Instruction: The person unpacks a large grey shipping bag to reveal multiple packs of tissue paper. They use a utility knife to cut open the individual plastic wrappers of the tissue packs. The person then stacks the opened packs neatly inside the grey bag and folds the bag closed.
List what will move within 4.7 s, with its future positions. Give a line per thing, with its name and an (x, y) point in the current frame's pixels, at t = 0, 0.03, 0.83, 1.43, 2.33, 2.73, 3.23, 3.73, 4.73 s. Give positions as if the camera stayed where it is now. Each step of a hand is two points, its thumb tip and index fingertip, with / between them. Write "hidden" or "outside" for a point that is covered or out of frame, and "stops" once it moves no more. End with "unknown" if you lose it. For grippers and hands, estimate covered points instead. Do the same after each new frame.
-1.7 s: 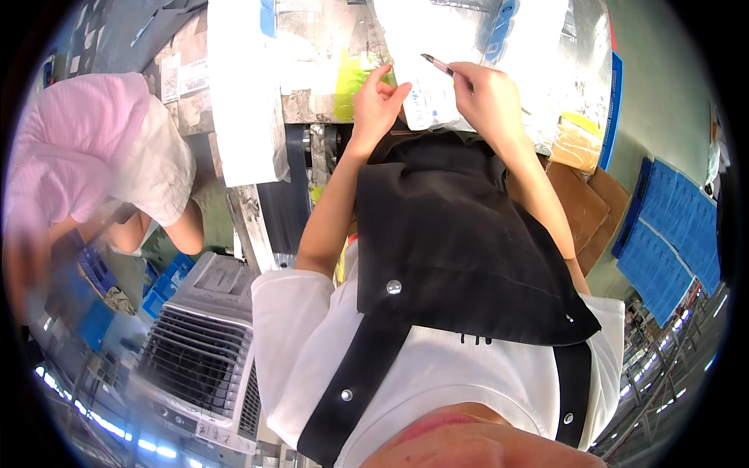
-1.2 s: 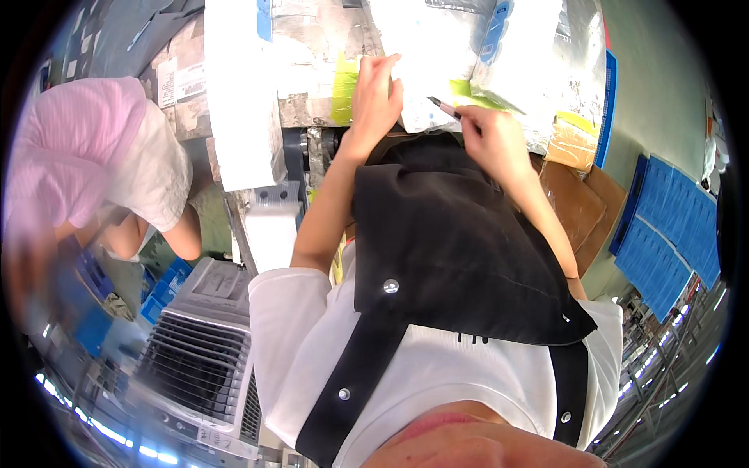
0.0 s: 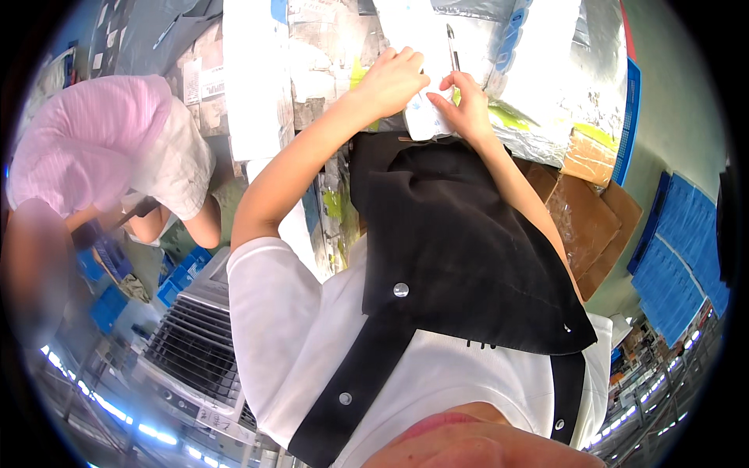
blue and white tissue pack: (415, 53) (416, 53) (397, 54) (392, 33) (394, 39) (392, 36) (388, 27) stops
white tissue roll: hidden hidden hidden hidden (416, 91) (413, 92) (454, 54) (411, 96) (436, 100)
left hand: (407, 87)/(417, 84) (403, 88)/(414, 84) (389, 109)/(392, 109) (408, 63)/(410, 47) (391, 74)/(406, 63) (389, 75)/(403, 68) (406, 93)/(400, 46) (409, 133)/(375, 69) (434, 128)/(415, 66)
right hand: (431, 96)/(444, 90) (431, 96)/(445, 89) (407, 106)/(419, 80) (419, 98)/(426, 80) (435, 108)/(414, 74) (421, 110)/(411, 77) (500, 91)/(499, 28) (458, 120)/(455, 61) (473, 120)/(481, 98)

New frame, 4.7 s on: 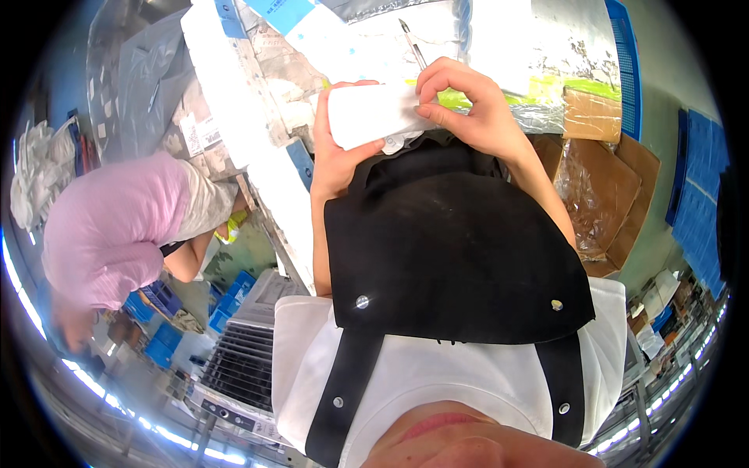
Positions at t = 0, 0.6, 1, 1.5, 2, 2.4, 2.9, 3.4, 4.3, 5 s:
pen-shaped cutter: (413, 44) (413, 44) (413, 44) (413, 44) (413, 44) (413, 44) (413, 44) (413, 44) (413, 44) (466, 22)
blue and white tissue pack: (322, 41) (322, 41) (362, 65) (426, 87) (520, 71) (559, 61) (677, 120) hidden hidden hidden
white tissue roll: (380, 112) (650, 78) hidden hidden hidden hidden hidden hidden hidden hidden
blue and white tissue pack: (497, 29) (497, 29) (497, 29) (497, 29) (497, 29) (497, 29) (497, 29) (497, 29) outside outside
blue and white tissue pack: (293, 216) (293, 216) (293, 216) (293, 216) (293, 216) (293, 216) (293, 216) (293, 216) (293, 216) (261, 76)
left hand: (387, 139)/(355, 84) (329, 99)/(323, 87) (392, 113)/(376, 108) (425, 129)/(404, 97) (509, 155)/(454, 84) (534, 179)/(503, 100) (521, 149)/(503, 101) (463, 61)/(442, 48) (349, 63)/(344, 56) (295, 60)/(238, 73)
right hand: (423, 120)/(423, 96) (637, 98)/(636, 85) (378, 104)/(391, 43) (456, 93)/(441, 75) (543, 116)/(521, 66) (586, 154)/(574, 88) (682, 140)/(674, 121) (586, 85)/(584, 79) (493, 66)/(519, 33) (467, 40)/(472, 46)

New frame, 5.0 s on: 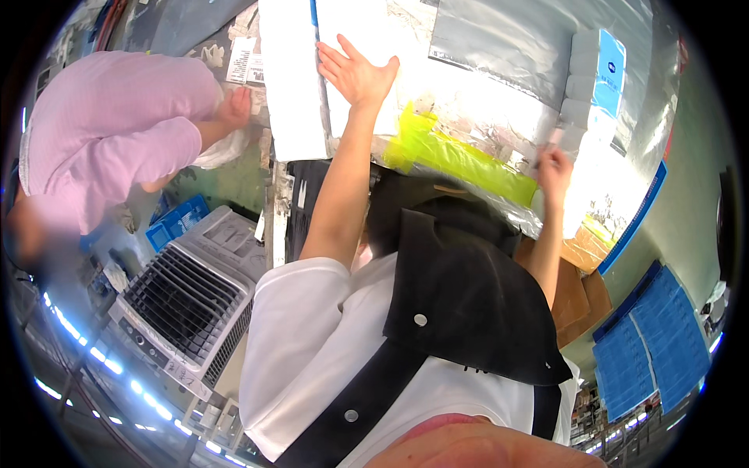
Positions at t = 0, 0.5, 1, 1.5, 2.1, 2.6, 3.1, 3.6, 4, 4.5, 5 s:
pen-shaped cutter: (554, 138) (595, 206) stops
blue and white tissue pack: (589, 123) (589, 123) (589, 123) (570, 167) (563, 158) (568, 145) (580, 141) (583, 136) (580, 138) (573, 152) (574, 156)
blue and white tissue pack: (355, 53) (369, 81) (471, 120) (513, 137) (500, 119) (528, 114) (550, 135) stops
blue and white tissue pack: (293, 70) (293, 70) (293, 70) (293, 70) (293, 70) (293, 70) (293, 70) (297, 76) (354, 82) (479, 102) (505, 123)
left hand: (394, 59)/(336, 35) (372, 66)/(317, 51) (447, 92)/(436, 67) (492, 126)/(487, 102) (457, 103)/(452, 98) (483, 113)/(478, 115) (474, 126)/(453, 97) (332, 77)/(265, 68) (342, 91)/(312, 69) (437, 92)/(437, 89) (480, 139)/(474, 124)
right hand: (542, 149)/(541, 154) (589, 206)/(595, 209) (589, 175)/(593, 169) (557, 171)/(597, 166) (540, 171)/(583, 162) (538, 173)/(584, 167) (566, 170)/(588, 171) (572, 165)/(591, 168) (569, 165)/(589, 168) (569, 164)/(585, 171) (572, 166)/(582, 169)

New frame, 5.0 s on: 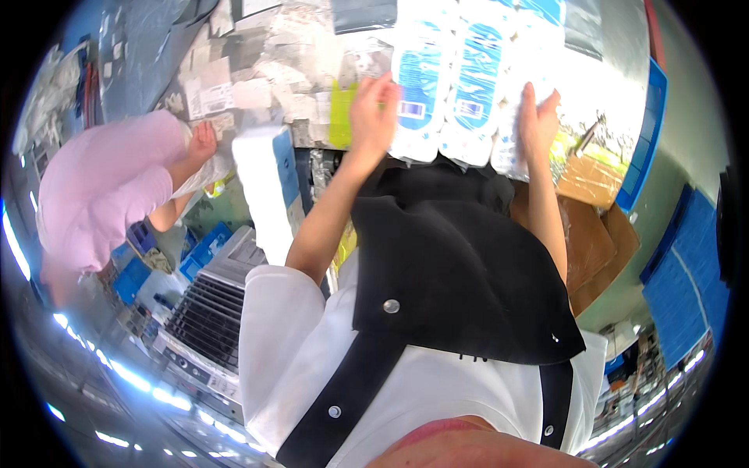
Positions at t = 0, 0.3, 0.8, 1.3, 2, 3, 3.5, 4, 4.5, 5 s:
blue and white tissue pack: (534, 76) (537, 60) (551, 58) (551, 52) (542, 61) (612, 83) (618, 70) (616, 73) (601, 76) (596, 78)
blue and white tissue pack: (421, 64) (517, 50) stops
blue and white tissue pack: (269, 193) (269, 193) (248, 117) (323, 73) (305, 70) (462, 24) stops
blue and white tissue pack: outside outside outside outside outside outside outside outside (295, 45) (314, 63)
left hand: (399, 91)/(392, 78) (316, 113)/(298, 103) (282, 118)/(231, 113) (294, 63)/(288, 62) (292, 86)/(291, 65) outside outside (261, 28)/(273, 11) (315, 124)/(317, 78) (318, 152)/(320, 77)
right hand: (529, 86)/(549, 88) (534, 88)/(550, 90) (541, 86)/(554, 86) (543, 87)/(559, 93) (527, 88)/(557, 94) (598, 118)/(605, 130) (603, 130)/(600, 146) (597, 112)/(609, 130) (592, 106)/(602, 120) (592, 107)/(604, 117)

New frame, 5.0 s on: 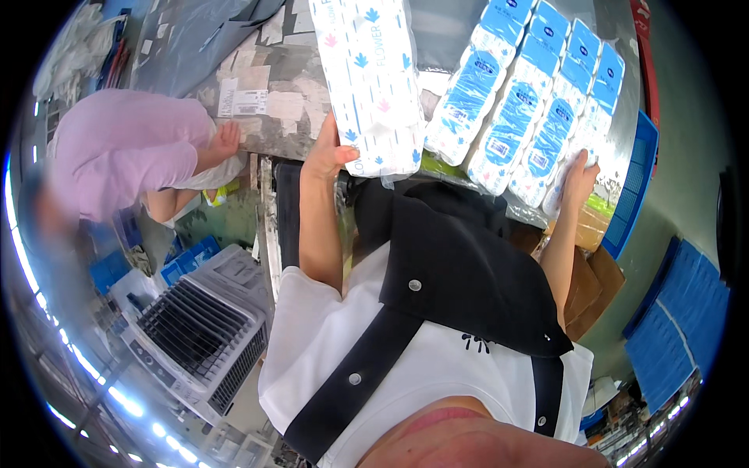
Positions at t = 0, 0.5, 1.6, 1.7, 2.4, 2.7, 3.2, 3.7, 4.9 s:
blue and white tissue pack: (590, 126) (586, 148) (582, 153) (581, 152) (593, 113) (589, 108) (586, 141) (597, 133) (597, 133)
blue and white tissue pack: (558, 115) (558, 115) (546, 130) (545, 130) (558, 119) stops
blue and white tissue pack: (480, 73) (480, 73) (464, 72) (463, 72) (482, 77) (481, 82) (483, 77) (481, 68) (364, 112)
blue and white tissue pack: (371, 76) (379, 59) (409, 41) (408, 40) (423, 63) (425, 73) (414, 69) stops
left hand: (358, 150)/(363, 94) (377, 127)/(380, 112) (342, 87)/(341, 90) (340, 85)/(340, 88) (413, 106)/(389, 84) (420, 114)/(390, 90) (488, 104)/(471, 59) (488, 101)/(477, 60) (361, 77)/(430, 87)
right hand: (584, 152)/(595, 162) (584, 151)/(593, 166) (580, 156)/(589, 167) (579, 157)/(589, 168) (582, 160)/(591, 171) (583, 161)/(590, 171) (584, 160)/(593, 171) (550, 133)/(579, 126) (510, 105)/(536, 94)

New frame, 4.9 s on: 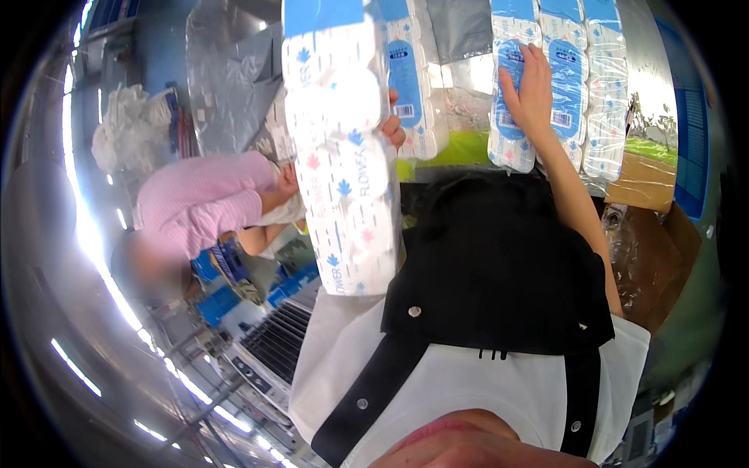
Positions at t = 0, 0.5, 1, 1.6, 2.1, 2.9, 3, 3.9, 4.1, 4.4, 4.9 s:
blue and white tissue pack: (606, 88) (606, 88) (606, 88) (606, 88) (606, 88) (606, 88) (606, 88) (597, 75) (591, 91) (586, 93) (612, 128)
blue and white tissue pack: (565, 76) (565, 76) (565, 76) (565, 76) (565, 76) (565, 76) (565, 76) (553, 68) (545, 78) (537, 78) (570, 116)
blue and white tissue pack: (515, 76) (517, 76) (512, 81) (519, 86) (585, 128) (567, 106) (538, 76) (507, 80) (499, 82) (493, 81) (517, 109)
blue and white tissue pack: (343, 140) (359, 175) (348, 179) (336, 168) (344, 161) (425, 82) (432, 63) (458, 69) (451, 76) (442, 74) (467, 103)
blue and white tissue pack: (410, 70) (410, 70) (410, 70) (410, 70) (410, 70) hidden hidden (413, 80) (406, 92) (397, 93) (418, 118)
left hand: (327, 114)/(396, 94) (331, 133)/(382, 114) (327, 147)/(369, 124) (352, 234)/(390, 209) (351, 225)/(389, 203) (373, 81)/(369, 60) (428, 63)/(374, 34) (400, 111)/(419, 113) (388, 114)/(410, 115) (372, 76)/(396, 73) (386, 91)/(395, 91)
right hand: (505, 72)/(526, 49) (489, 66)/(507, 32) (491, 77)/(524, 40) (543, 63)/(531, 49) (565, 90)/(519, 71) (606, 78)/(567, 46) (554, 65)/(565, 23) (595, 73)/(609, 65) (592, 91)/(603, 76) (588, 76)/(592, 60) (619, 71)/(617, 70)

